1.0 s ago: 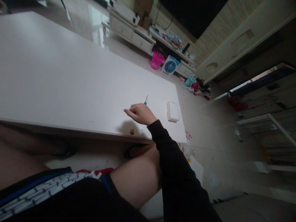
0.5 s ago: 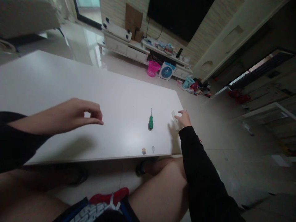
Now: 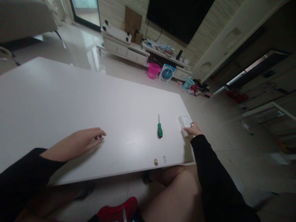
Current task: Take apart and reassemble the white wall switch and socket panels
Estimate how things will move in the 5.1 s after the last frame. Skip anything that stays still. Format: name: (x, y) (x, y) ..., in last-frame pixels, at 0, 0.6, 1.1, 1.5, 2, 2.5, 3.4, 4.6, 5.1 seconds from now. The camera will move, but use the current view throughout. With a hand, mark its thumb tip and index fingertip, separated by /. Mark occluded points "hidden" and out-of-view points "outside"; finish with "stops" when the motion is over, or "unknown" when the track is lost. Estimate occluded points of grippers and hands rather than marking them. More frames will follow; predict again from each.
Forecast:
white wall switch box: (186, 125) (161, 129) (131, 147) (122, 159) (119, 162) (114, 152) (122, 145) stops
white square cover frame: (187, 122) (164, 127) (133, 144) (126, 153) (125, 158) (134, 142) (138, 127) stops
green-handled screwdriver: (160, 127) (160, 127) (160, 127) (160, 127) (160, 127) (160, 127) (160, 127) (159, 120) (155, 127)
left hand: (101, 138)/(102, 140) (115, 147)/(122, 142) (129, 165)/(128, 141) (126, 168)/(129, 144) (126, 169)/(128, 143) (123, 157)/(121, 136) (120, 154)/(119, 135) (117, 155)/(127, 135) (125, 153)/(126, 135)
right hand: (184, 128)/(190, 123) (160, 129)/(165, 119) (130, 152)/(136, 136) (125, 158)/(131, 141) (126, 156)/(129, 142) (135, 141)/(139, 129) (140, 133)/(144, 124) (160, 122)/(162, 117) (159, 121)/(163, 120)

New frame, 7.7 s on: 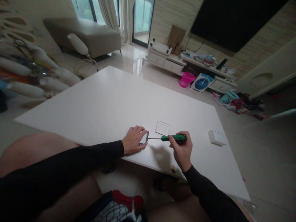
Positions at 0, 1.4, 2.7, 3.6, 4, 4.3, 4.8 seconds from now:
right hand: (169, 135)/(177, 136) (173, 134)/(179, 137) (172, 138)/(177, 142) (173, 135)/(179, 139) (172, 136)/(180, 139) (171, 138)/(176, 141) (175, 134)/(179, 138)

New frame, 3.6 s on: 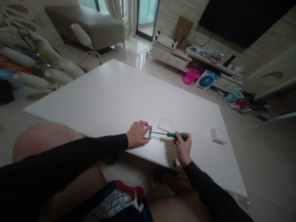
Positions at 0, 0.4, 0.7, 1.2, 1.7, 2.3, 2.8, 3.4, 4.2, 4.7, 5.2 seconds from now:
green-handled screwdriver: (170, 134) (170, 135) (169, 137) (170, 134) (170, 131) (162, 137) stops
white switch rocker: (148, 133) (147, 133) (147, 133) (147, 132) (140, 117) (145, 121) (145, 123) (143, 125) (144, 128) stops
left hand: (150, 138)/(151, 128) (150, 138)/(151, 128) (150, 138)/(151, 128) (151, 138)/(152, 129) (139, 108)/(147, 115) (147, 121)/(148, 118) (149, 125)/(147, 121) (149, 127)/(147, 123) (150, 130)/(147, 126) (150, 132)/(149, 128) (150, 130)/(151, 125)
right hand: (175, 131)/(181, 135) (175, 131)/(183, 135) (174, 133)/(178, 137) (177, 130)/(181, 134) (173, 132)/(180, 132) (164, 142)/(165, 141) (164, 144)/(162, 141) (163, 144)/(161, 140) (162, 143)/(160, 141) stops

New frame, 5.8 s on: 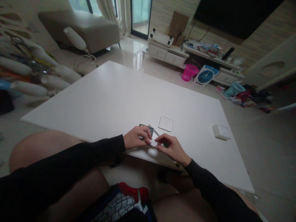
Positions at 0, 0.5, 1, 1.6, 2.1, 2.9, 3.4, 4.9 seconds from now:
white wall switch box: (146, 133) (146, 136) (147, 135) (147, 136) stops
green-handled screwdriver: (158, 134) (158, 134) (158, 134) (158, 134) (162, 138) (166, 133) (183, 128) (171, 140)
white switch rocker: (154, 142) (158, 135) (173, 128) (171, 127) stops
left hand: (153, 144)/(149, 145) (151, 142)/(155, 133) (148, 144)/(152, 129) (149, 144)/(152, 129) (151, 145)/(153, 131) (150, 148)/(152, 133) (151, 147)/(152, 133) (151, 146)/(152, 130)
right hand: (155, 147)/(156, 142) (163, 140)/(163, 136) (174, 129)/(175, 130) (176, 129)/(174, 129) (167, 141)/(164, 141) (172, 140)/(169, 136) (188, 129)/(193, 127) (176, 143)/(175, 141)

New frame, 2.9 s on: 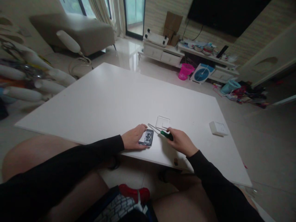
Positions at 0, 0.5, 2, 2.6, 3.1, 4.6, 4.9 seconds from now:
green-handled screwdriver: (163, 133) (179, 126) (168, 139) (168, 134) (166, 138) stops
white switch rocker: (143, 137) (143, 136) (143, 135) (143, 136) (143, 136) (169, 121) (168, 121)
right hand: (169, 139)/(167, 135) (184, 127)/(188, 125) (173, 141)/(172, 140) (173, 137)/(169, 135) (169, 140)/(168, 139) (173, 121)/(173, 119) (173, 126)/(173, 126)

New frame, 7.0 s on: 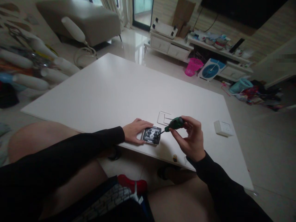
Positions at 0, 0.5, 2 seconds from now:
right hand: (171, 131)/(182, 118) (172, 130)/(181, 119) (171, 128)/(175, 115)

